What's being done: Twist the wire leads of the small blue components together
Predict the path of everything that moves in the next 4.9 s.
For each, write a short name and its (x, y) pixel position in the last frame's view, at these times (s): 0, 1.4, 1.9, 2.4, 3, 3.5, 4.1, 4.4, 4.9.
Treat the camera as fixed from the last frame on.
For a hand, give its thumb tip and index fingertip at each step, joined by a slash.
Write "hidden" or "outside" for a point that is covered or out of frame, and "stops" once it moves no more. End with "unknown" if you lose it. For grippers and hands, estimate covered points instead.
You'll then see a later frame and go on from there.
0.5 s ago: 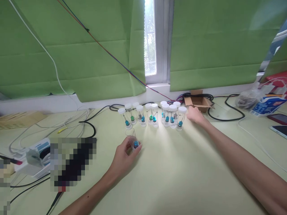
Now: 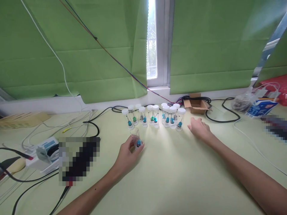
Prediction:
clear vial with blue wired components: (138, 142) (133, 143) (133, 145) (132, 148) (133, 151) (135, 150) (135, 148) (133, 145) (144, 134)
white vial cap: hidden (140, 125) (140, 126) (140, 128) (143, 131) (145, 132) (144, 130) (139, 129) (147, 121)
left hand: (143, 144)/(140, 144) (138, 144)/(137, 138) (139, 145)/(137, 140) (139, 148)/(139, 144) (141, 151)/(140, 149) (142, 150)/(142, 149) (142, 147)/(142, 146) (141, 145)/(140, 143) (138, 144)/(137, 138)
right hand: (191, 125)/(193, 123) (141, 128)/(139, 125) (140, 129)/(142, 130) (138, 131)/(142, 132) (138, 131)/(142, 135) (142, 132)/(143, 135) (140, 129)/(143, 134) (133, 134)/(137, 132) (143, 125)/(151, 125)

